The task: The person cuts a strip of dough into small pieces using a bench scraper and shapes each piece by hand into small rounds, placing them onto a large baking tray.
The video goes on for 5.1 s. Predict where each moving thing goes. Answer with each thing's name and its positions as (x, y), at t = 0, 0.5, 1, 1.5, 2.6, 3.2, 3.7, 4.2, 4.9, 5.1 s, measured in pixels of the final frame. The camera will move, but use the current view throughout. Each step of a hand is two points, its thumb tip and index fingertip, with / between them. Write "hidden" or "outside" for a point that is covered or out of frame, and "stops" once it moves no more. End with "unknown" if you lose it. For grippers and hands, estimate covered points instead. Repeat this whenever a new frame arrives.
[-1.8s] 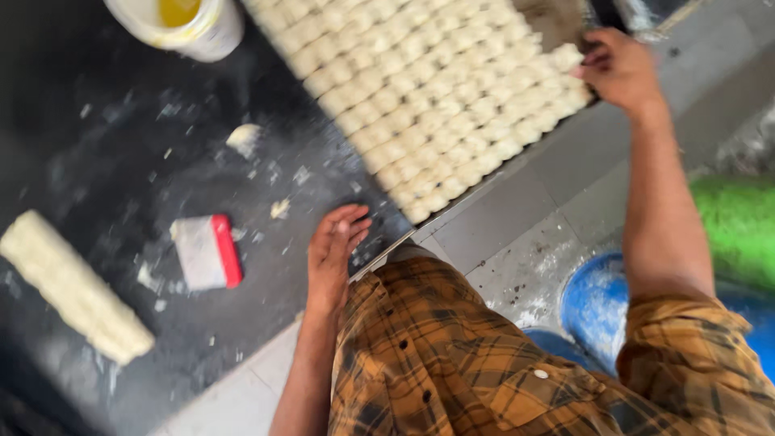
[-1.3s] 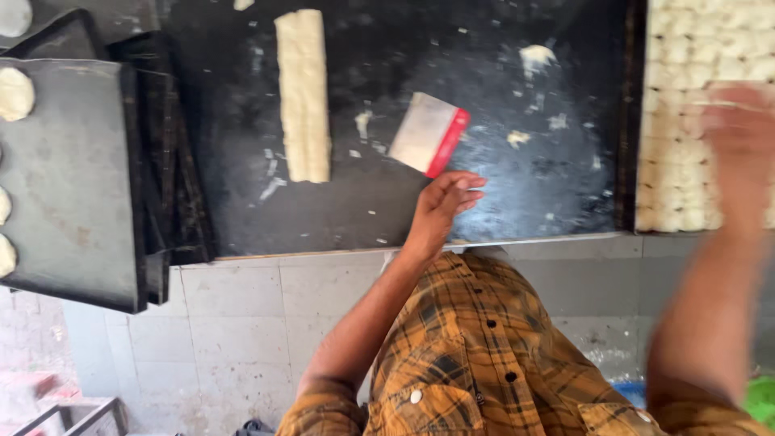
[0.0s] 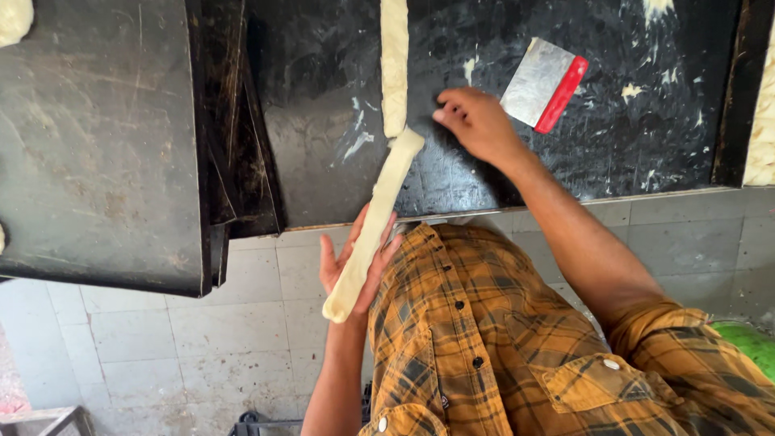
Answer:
bench scraper with red handle: (545, 85) (545, 85) (545, 85) (545, 85) (545, 85) (545, 85) (502, 69) (691, 141) (649, 117) (622, 126)
long dough strip: (374, 225) (389, 226) (549, 161) (547, 160) (539, 166) (527, 166) (516, 165) (503, 161) (496, 154) (492, 156)
left hand: (319, 234)/(373, 205) (313, 239)/(376, 219) (522, 122)/(556, 152) (491, 120)/(530, 161) (403, 183)/(402, 173) (366, 184)/(365, 166) (377, 179)/(364, 171) (373, 182)/(359, 171) stops
right hand: (431, 116)/(438, 96) (455, 167)/(464, 146) (671, 150)/(689, 134) (571, 210)/(611, 147) (433, 248)/(464, 171) (381, 258)/(385, 183) (486, 77)/(522, 67) (679, 152)/(712, 138) (634, 134)/(662, 123) (616, 141)/(648, 123)

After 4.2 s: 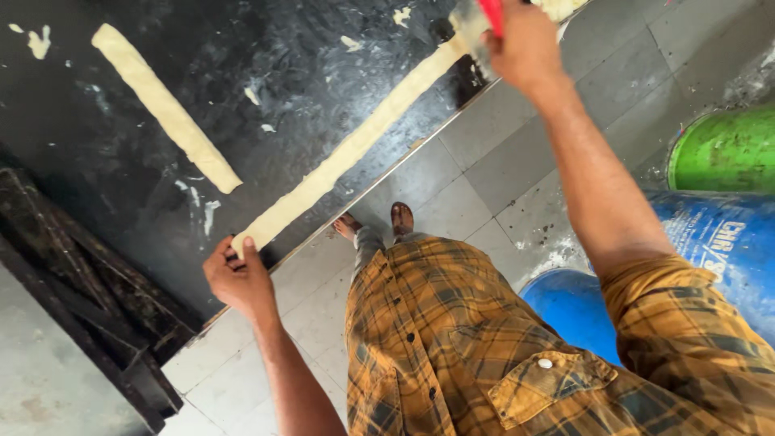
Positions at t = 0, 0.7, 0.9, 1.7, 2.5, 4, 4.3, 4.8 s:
bench scraper with red handle: (480, 24) (422, 32) (408, 54) (365, 96) (304, 124) (308, 67) (323, 68) (323, 68)
long dough strip: (361, 140) (357, 138) (354, 144) (343, 165) (282, 204) hidden hidden hidden
small dough piece: hidden hidden hidden hidden hidden (247, 263) (234, 259) (226, 249)
left hand: (248, 240)/(231, 239) (250, 241)/(227, 240) (251, 242)/(229, 239) (252, 246)/(235, 237) (249, 249)/(235, 237) (238, 267)/(244, 248) (227, 261)/(232, 244) (224, 246)/(220, 231)
right hand: (482, 39)/(495, 10) (431, 51)/(441, 28) (423, 66)/(429, 36) (379, 109)/(383, 82) (320, 155)/(318, 129) (298, 94)/(295, 88) (246, 192)/(232, 187) (266, 209)/(252, 206)

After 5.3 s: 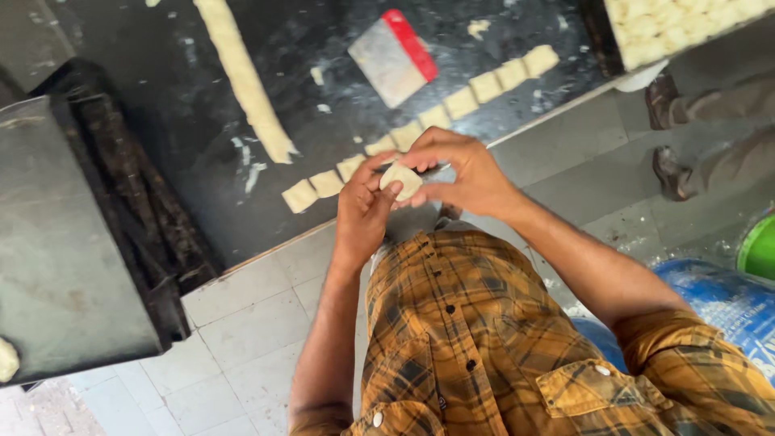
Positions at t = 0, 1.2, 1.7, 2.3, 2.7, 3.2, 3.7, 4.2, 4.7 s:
small dough piece: (401, 182) (539, 71) (614, 27) outside hidden hidden hidden hidden hidden
small dough piece: (540, 59) (540, 59) (540, 59) (540, 59) (540, 59) (515, 96) (406, 128) (442, 94) (514, 52)
ragged dough scrap: hidden outside outside outside outside outside outside (476, 41) hidden
left hand: (399, 185)/(391, 151) (537, 82)/(546, 59) (598, 52)/(602, 37) (668, 7)/outside (495, 32)/(485, 24) (504, 97)/(501, 85) (406, 121)/(403, 109) (446, 92)/(440, 80) (518, 57)/(509, 30)
right hand: (412, 189)/(400, 162) (539, 91)/(541, 71) (656, 5)/outside outside outside (527, 100)/(532, 77) outside (486, 43)/(468, 29) (543, 59)/(542, 24)

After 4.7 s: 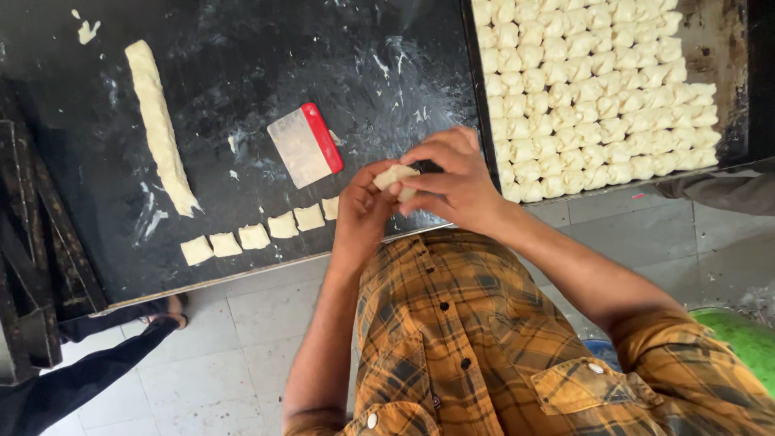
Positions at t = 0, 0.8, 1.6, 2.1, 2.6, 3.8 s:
small dough piece: (396, 179) (359, 206) (417, 185) (571, 138) (688, 74) hidden
small dough piece: (413, 183) (413, 183) (413, 183) (413, 183) hidden (165, 271)
left hand: (396, 187)/(396, 158) (357, 221)/(366, 197) (402, 194)/(425, 167) (530, 161)/(523, 109) (450, 160)/(452, 143) (136, 281)/(134, 267)
right hand: (411, 197)/(408, 173) (373, 206)/(358, 175) (416, 193)/(431, 151) (585, 141)/(584, 121) (699, 74)/(704, 72) (190, 217)/(175, 203)

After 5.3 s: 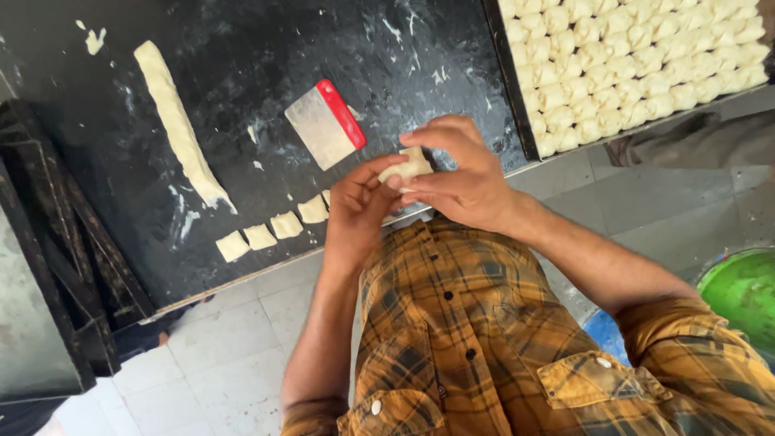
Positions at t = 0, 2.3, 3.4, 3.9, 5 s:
small dough piece: (408, 166) (408, 166) (209, 290) (232, 231) (452, 137)
left hand: (395, 189)/(402, 165) (393, 134)/(398, 121) (208, 290)/(196, 285) (227, 235)/(221, 226) (431, 149)/(443, 129)
right hand: (404, 199)/(404, 175) outside (219, 199)/(209, 198) (249, 223)/(227, 212) (443, 156)/(442, 136)

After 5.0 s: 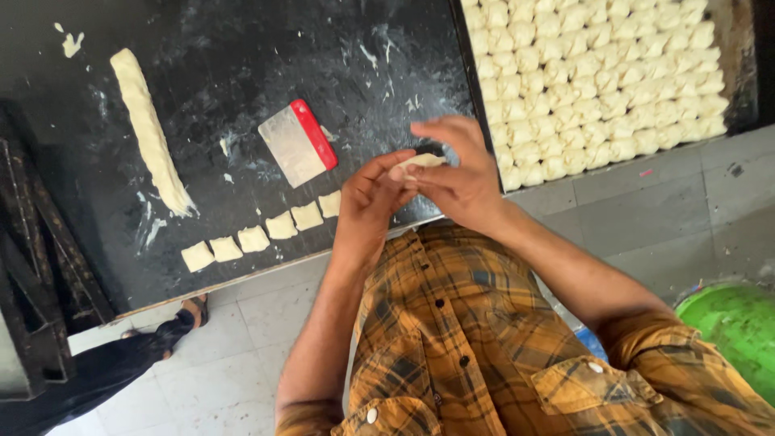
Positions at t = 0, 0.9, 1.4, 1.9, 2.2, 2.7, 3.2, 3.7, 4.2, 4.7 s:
small dough piece: (419, 165) (348, 186) (450, 149) hidden hidden hidden hidden hidden hidden hidden
small dough piece: (357, 196) (357, 196) (357, 196) (357, 196) (356, 204) (354, 217) (186, 285) (160, 282) (265, 209) (377, 182)
left hand: (397, 175)/(411, 156) (341, 185)/(354, 166) (430, 140)/(448, 130) (466, 127)/(462, 114) (359, 145)/(360, 130) (315, 222)/(309, 208) (178, 290)/(185, 276) (170, 283)/(158, 273) (281, 220)/(276, 193) (371, 194)/(374, 171)
right hand: (406, 184)/(404, 165) (344, 210)/(334, 195) (456, 162)/(447, 127) (672, 14)/(679, 32) outside (363, 220)/(361, 201) (184, 216)/(169, 207) (214, 230)/(210, 225) (276, 228)/(266, 217) (374, 217)/(367, 196)

